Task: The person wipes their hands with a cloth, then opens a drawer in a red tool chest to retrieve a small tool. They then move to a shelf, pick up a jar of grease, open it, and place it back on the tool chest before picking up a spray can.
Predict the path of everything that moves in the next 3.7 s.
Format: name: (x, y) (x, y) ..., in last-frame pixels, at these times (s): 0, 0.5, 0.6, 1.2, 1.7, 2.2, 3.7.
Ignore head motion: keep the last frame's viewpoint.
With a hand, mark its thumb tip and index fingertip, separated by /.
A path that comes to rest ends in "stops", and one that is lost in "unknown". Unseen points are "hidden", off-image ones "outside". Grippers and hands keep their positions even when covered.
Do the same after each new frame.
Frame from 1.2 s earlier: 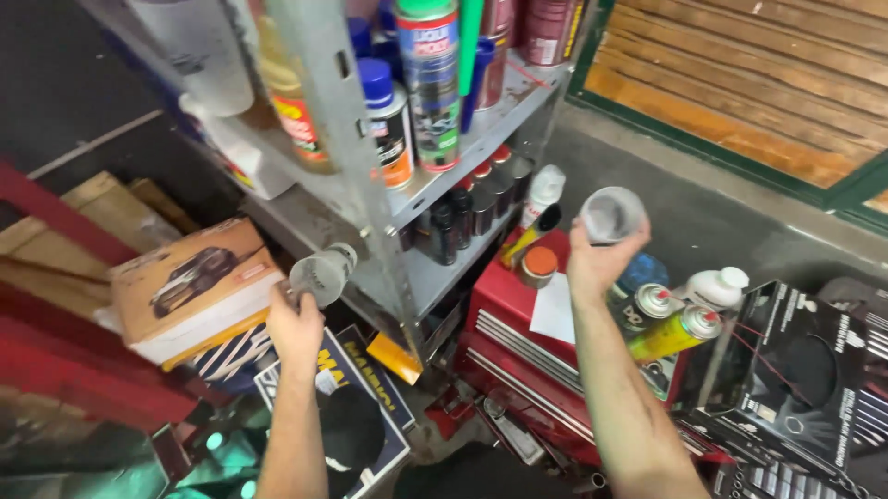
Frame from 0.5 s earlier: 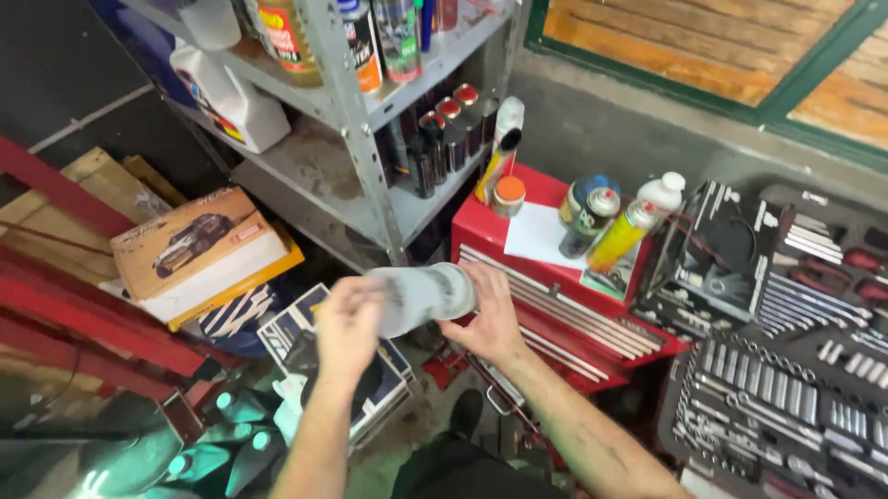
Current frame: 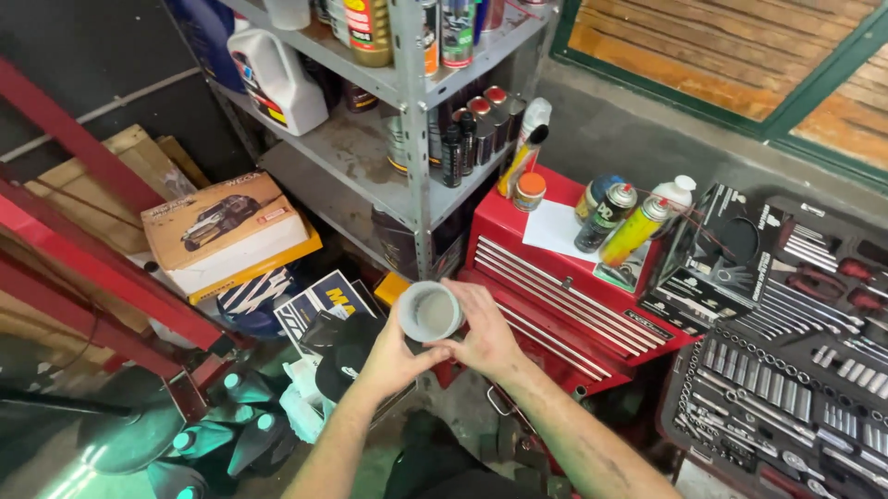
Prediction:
translucent plastic measuring cup: (430, 312) (364, 175) (379, 159) (395, 150) (395, 150) (395, 150) hidden
left hand: (456, 346)/(421, 285) (390, 195)/(357, 173) (400, 181)/(372, 159) (379, 281)/(377, 248) (385, 291)/(384, 245) (422, 296)/(434, 254) outside
right hand: (426, 351)/(444, 285) (391, 281)/(402, 255) (381, 272)/(393, 251) (383, 230)/(365, 246) (415, 220)/(370, 231) (484, 289)/(455, 274) outside

